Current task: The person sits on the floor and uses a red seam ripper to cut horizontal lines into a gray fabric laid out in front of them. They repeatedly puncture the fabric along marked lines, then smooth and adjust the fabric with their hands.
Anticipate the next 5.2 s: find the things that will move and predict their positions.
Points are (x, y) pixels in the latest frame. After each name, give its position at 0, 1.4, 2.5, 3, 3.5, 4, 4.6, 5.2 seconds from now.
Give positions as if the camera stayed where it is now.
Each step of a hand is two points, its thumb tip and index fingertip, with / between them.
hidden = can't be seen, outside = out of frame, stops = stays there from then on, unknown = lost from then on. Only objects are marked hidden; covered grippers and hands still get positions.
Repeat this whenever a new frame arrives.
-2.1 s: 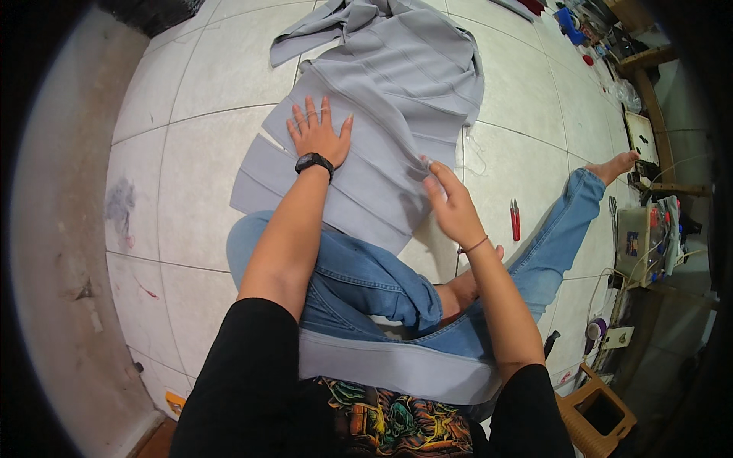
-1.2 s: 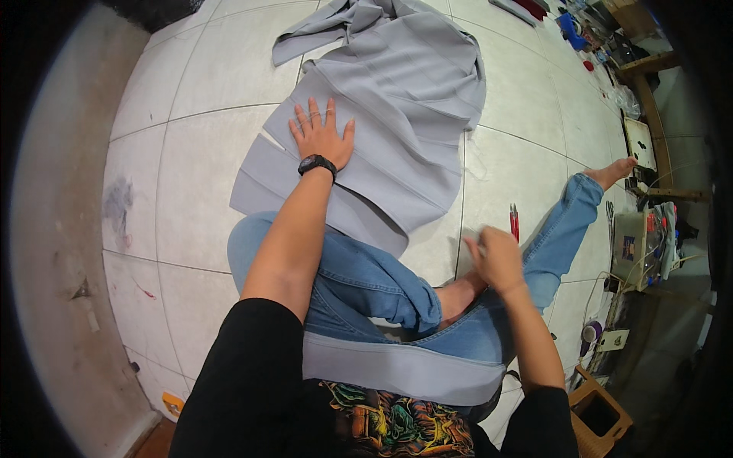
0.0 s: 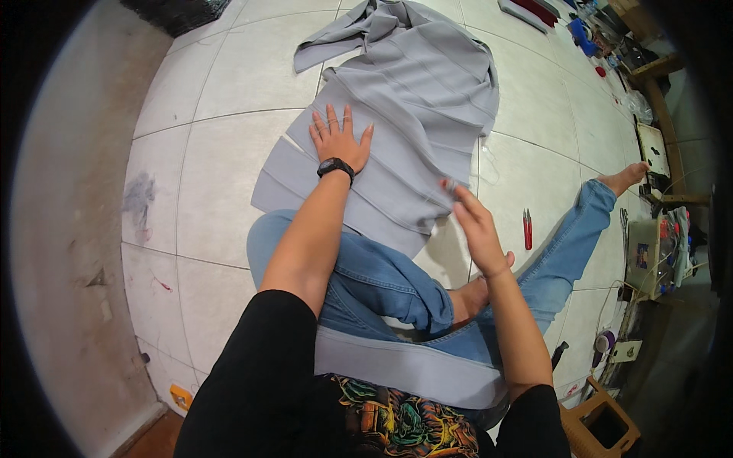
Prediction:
small wad of pale thread: (450, 187) hidden (492, 272) (490, 251) (487, 232) (484, 216) (354, 108) (339, 104)
right hand: (454, 211)/(450, 200) (475, 275)/(488, 281) (483, 262)/(491, 279) (483, 241)/(498, 250) (545, 280)/(552, 294) (480, 220)/(484, 220) (351, 119)/(355, 111) (336, 108)/(344, 107)

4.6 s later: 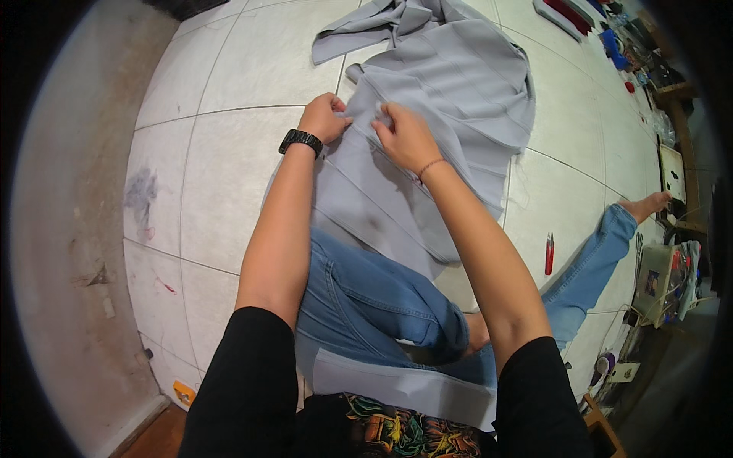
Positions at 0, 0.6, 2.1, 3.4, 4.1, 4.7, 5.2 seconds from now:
small wad of pale thread: (379, 111) (361, 104) (402, 141) (405, 157) stops
left hand: (350, 119)/(340, 111) (349, 117)/(350, 119) (299, 135)/(303, 142) (266, 79)/(280, 73) (289, 73)/(312, 97) (229, 86)/(258, 87) (113, 143)/(128, 118)
right hand: (375, 124)/(380, 114) (359, 108)/(368, 107) (385, 175)/(404, 143) (391, 186)/(405, 161) (390, 190)/(405, 165) (388, 184)/(404, 160) (386, 185)/(403, 160)

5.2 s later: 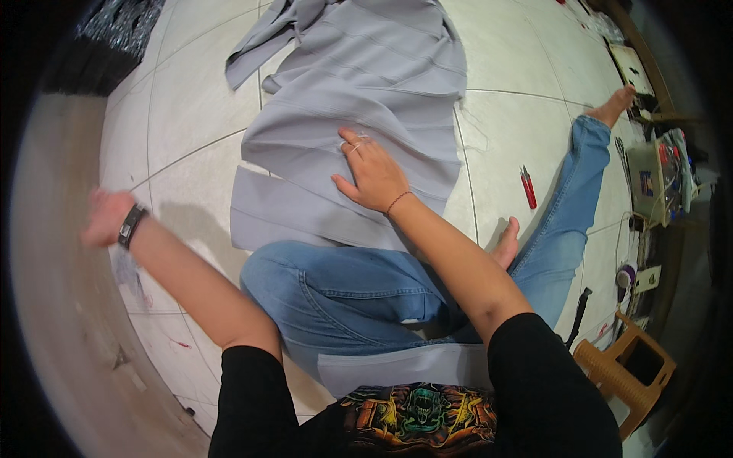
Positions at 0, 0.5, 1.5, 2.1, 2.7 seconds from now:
small wad of pale thread: (348, 142) (420, 142) (534, 155) (454, 165) (456, 169)
right hand: (338, 177)/(345, 147) (333, 166)/(344, 127) (534, 153)/(530, 145) (463, 171)/(459, 159) (462, 178)/(460, 167)

